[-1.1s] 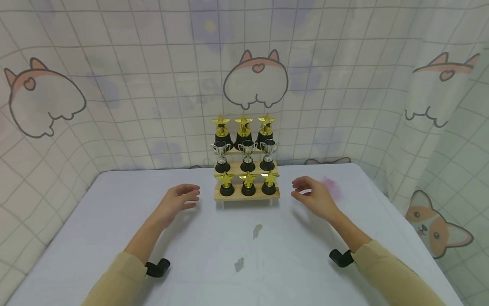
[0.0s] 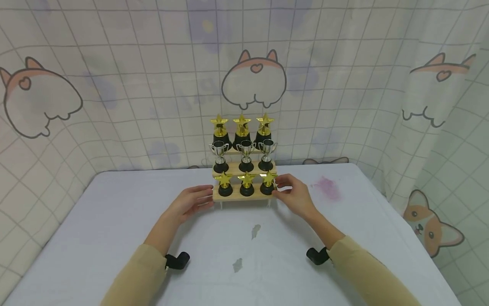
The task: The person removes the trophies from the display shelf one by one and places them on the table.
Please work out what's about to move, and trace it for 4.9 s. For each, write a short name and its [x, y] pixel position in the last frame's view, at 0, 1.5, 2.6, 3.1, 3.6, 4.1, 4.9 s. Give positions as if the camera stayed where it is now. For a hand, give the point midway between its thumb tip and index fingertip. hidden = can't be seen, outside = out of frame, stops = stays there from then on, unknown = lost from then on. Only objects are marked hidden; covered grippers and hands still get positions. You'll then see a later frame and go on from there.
small gold star trophy: [267, 184] [267, 184] [268, 190] [262, 197] [253, 211] [243, 219] [239, 221]
right hand: [272, 184] [266, 184] [266, 191] [260, 198] [250, 211] [242, 219] [240, 218]

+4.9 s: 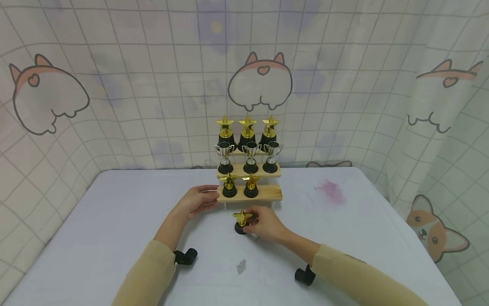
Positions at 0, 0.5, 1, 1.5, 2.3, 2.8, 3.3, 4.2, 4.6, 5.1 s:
small gold star trophy: [242, 222] [235, 220] [230, 218] stops
right hand: [243, 219] [238, 218] [232, 216] [231, 212] [249, 207] [258, 192] [254, 186] [251, 189] [252, 190] [254, 197]

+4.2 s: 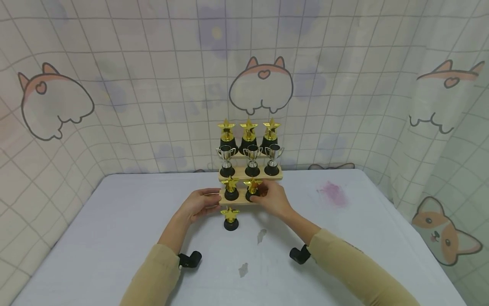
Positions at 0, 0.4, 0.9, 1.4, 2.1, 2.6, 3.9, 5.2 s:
small gold star trophy: [251, 190] [253, 191] [256, 196] [258, 205] [256, 215] [254, 218] stops
right hand: [252, 192] [254, 193] [255, 199] [256, 208] [255, 217] [254, 219] [252, 215] [252, 194]

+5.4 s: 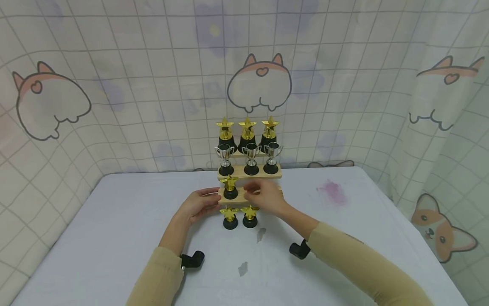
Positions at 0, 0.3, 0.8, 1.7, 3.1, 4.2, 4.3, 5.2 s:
small gold star trophy: [230, 187] [230, 187] [229, 188] [230, 189] [243, 190] [260, 194] [261, 196] [274, 205]
right hand: [244, 190] [236, 187] [234, 189] [229, 191] [243, 191] [258, 193] [260, 194] [272, 206]

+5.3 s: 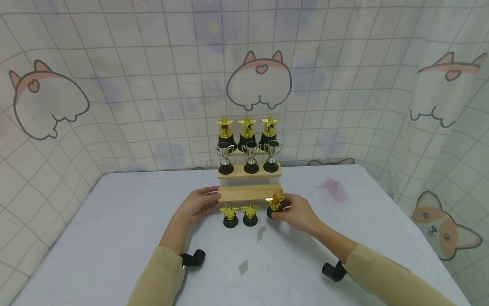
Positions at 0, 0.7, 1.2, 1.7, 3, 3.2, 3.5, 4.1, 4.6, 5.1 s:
right hand: [272, 207] [271, 213] [269, 212] [274, 212] [279, 168] [277, 164] [275, 162] [271, 162] stops

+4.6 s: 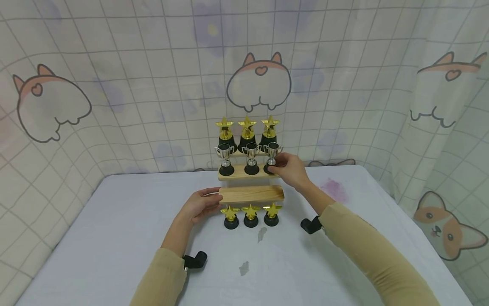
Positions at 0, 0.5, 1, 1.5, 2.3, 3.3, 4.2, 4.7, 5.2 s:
silver cup trophy: [271, 159] [272, 159] [274, 162] [276, 170] [275, 186] [262, 209] [245, 230] [241, 236] [238, 235]
right hand: [269, 164] [269, 164] [272, 168] [273, 176] [272, 191] [260, 216] [244, 232] [241, 239] [239, 234]

